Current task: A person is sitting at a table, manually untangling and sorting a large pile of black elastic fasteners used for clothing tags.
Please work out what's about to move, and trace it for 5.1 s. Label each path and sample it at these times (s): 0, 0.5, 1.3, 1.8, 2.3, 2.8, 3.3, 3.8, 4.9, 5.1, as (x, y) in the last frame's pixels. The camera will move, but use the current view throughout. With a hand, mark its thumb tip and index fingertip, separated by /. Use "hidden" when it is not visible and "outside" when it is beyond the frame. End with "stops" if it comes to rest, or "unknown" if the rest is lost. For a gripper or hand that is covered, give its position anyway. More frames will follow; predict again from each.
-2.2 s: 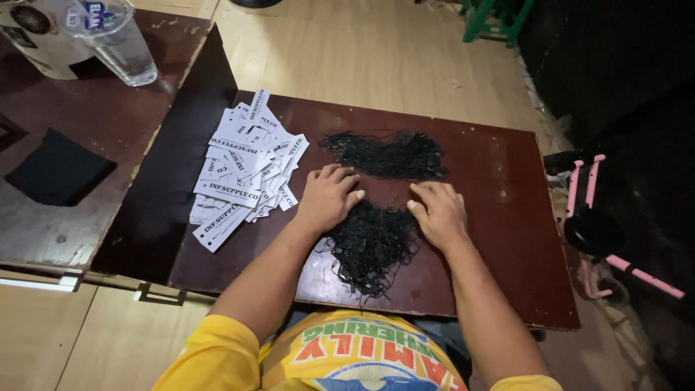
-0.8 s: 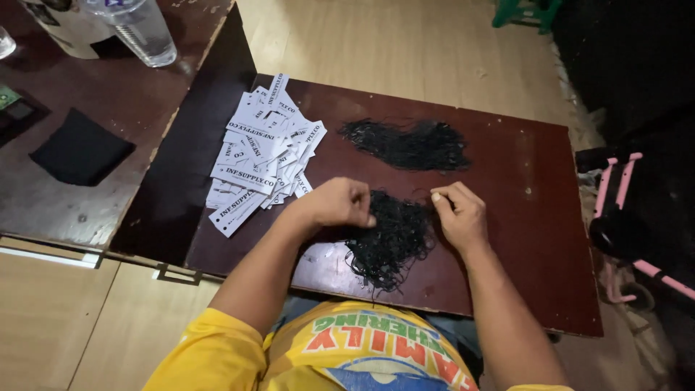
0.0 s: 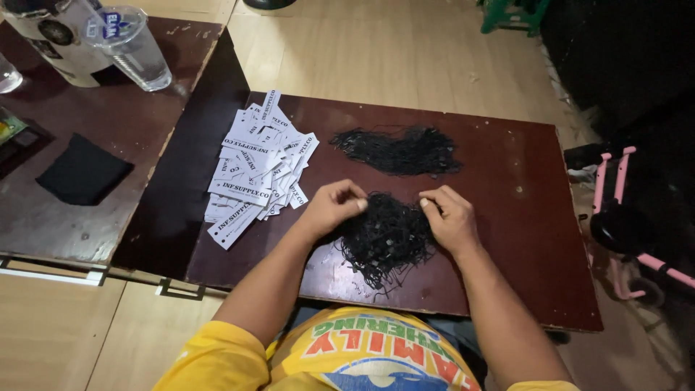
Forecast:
left hand: (365, 206)/(365, 195) (366, 205)/(374, 197) (362, 209)/(367, 192) (369, 206)/(374, 196) (366, 199)/(367, 187) (355, 195)/(356, 189) (385, 209)/(377, 209) (395, 200)/(383, 202) (392, 208)/(389, 185) (386, 196)/(384, 178)
right hand: (423, 200)/(418, 195) (421, 200)/(415, 196) (418, 200)/(414, 195) (406, 207)/(404, 199) (395, 212)/(394, 209) (420, 196)/(418, 195) (414, 199)/(412, 196) unknown

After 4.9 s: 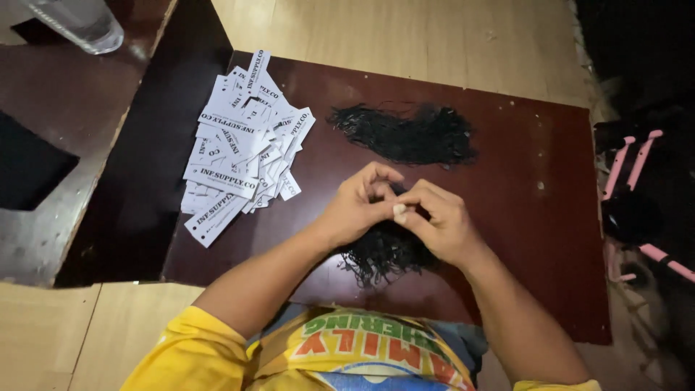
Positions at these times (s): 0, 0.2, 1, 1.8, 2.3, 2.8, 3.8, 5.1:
tangled pile of black fasteners: (386, 249) (389, 256) (386, 269) stops
single black string fastener: (396, 203) (402, 200) (405, 193) (393, 194) (389, 206) (391, 192) (413, 201) (396, 166)
left hand: (400, 208)/(398, 179) (395, 194)/(393, 171) (392, 195)/(394, 191) (375, 197)/(373, 198) (378, 212)/(379, 211) (362, 205)/(364, 206) (414, 225)/(417, 183) (341, 159)/(337, 153)
right hand: (395, 213)/(395, 205) (407, 202)/(408, 207) (419, 196)/(422, 192) (414, 197)/(413, 187) (398, 215)/(395, 187) (417, 196)/(410, 194) (418, 199)/(414, 195) (458, 177)/(456, 171)

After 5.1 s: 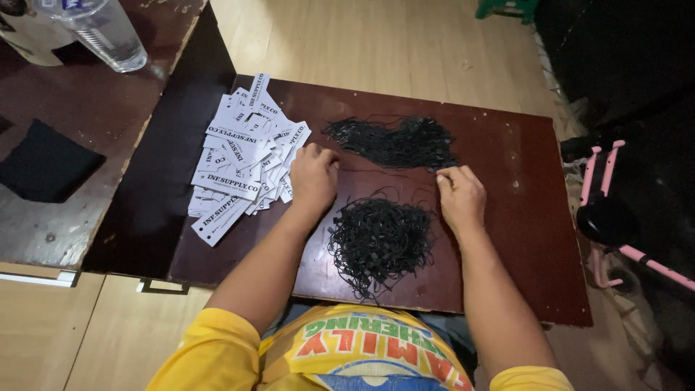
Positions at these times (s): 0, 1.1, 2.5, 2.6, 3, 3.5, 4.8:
left hand: (335, 167)/(331, 161) (351, 178)/(346, 153) (373, 202)/(371, 185) (383, 232)/(379, 203) (378, 205)/(375, 196) (403, 218)/(404, 188) (403, 220)/(404, 203)
right hand: (442, 179)/(440, 174) (443, 183)/(438, 173) (420, 191)/(416, 186) (413, 200)/(413, 200) (411, 206)/(408, 204) (406, 203)/(403, 191) (406, 193)/(406, 191)

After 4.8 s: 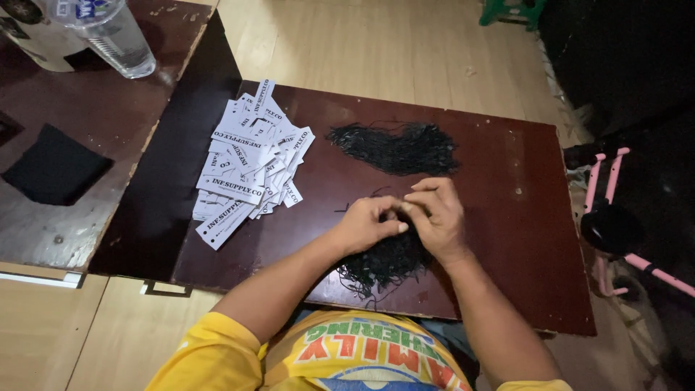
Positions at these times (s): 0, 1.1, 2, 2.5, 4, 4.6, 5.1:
single black string fastener: (402, 206) (402, 183) (391, 180) (392, 185) (392, 179) (393, 181) (394, 175)
left hand: (405, 226)/(406, 208) (366, 181)/(364, 182) (345, 177)/(335, 178) (345, 175)/(344, 176) (342, 172)/(336, 168) (342, 179)/(349, 172) (354, 182)/(345, 164)
right hand: (409, 199)/(409, 197) (439, 185)/(438, 184) (437, 197)/(437, 197) (440, 193)/(439, 195) (441, 190)/(442, 186) (450, 193)/(441, 191) (449, 193)/(442, 187)

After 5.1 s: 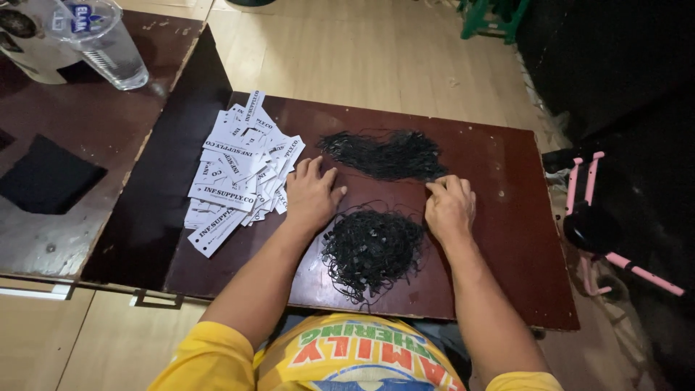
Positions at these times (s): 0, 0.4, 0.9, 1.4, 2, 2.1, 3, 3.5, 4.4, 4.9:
single black string fastener: hidden hidden hidden hidden (379, 215) (379, 215) (412, 204) (400, 201) (415, 213) (412, 202)
left hand: (344, 189)/(335, 171) (351, 191)/(336, 168) (372, 222)/(367, 211) (376, 224)/(371, 221) (379, 213)/(379, 218) (379, 213)/(379, 219) (385, 217)/(389, 218) (374, 198)/(381, 186) (385, 234)/(386, 243) (403, 219)/(389, 174)
right hand: (435, 197)/(429, 191) (433, 197)/(431, 187) (404, 212)/(400, 208) (402, 206)/(399, 207) (380, 217)/(382, 212) (378, 219)/(382, 211) (446, 182)/(436, 188) (426, 189)/(424, 182) (455, 184)/(455, 179) (425, 190)/(424, 185)

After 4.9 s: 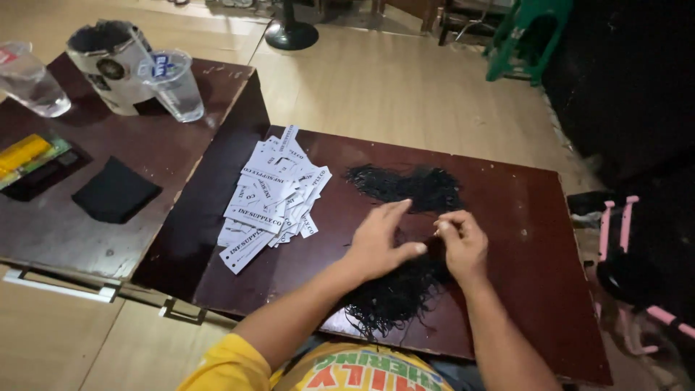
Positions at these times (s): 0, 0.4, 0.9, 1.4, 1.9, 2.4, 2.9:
tangled pile of black fasteners: (393, 293) (393, 293) (393, 293) (393, 295) (389, 296) (392, 288) (388, 280)
single black string fastener: (431, 234) (445, 224) (453, 232) (461, 248) (455, 237) (437, 232) (429, 229)
left hand: (422, 249)/(410, 205) (429, 242)/(429, 231) (422, 247)/(426, 249) (411, 270)/(422, 262) (440, 248)/(446, 257) (391, 241)/(395, 235) (369, 236)/(373, 225)
right hand: (445, 222)/(444, 218) (466, 216)/(466, 213) (484, 214)/(485, 209) (502, 215)/(505, 212) (474, 218)/(473, 212) (486, 217)/(486, 213) (494, 218)/(496, 214)

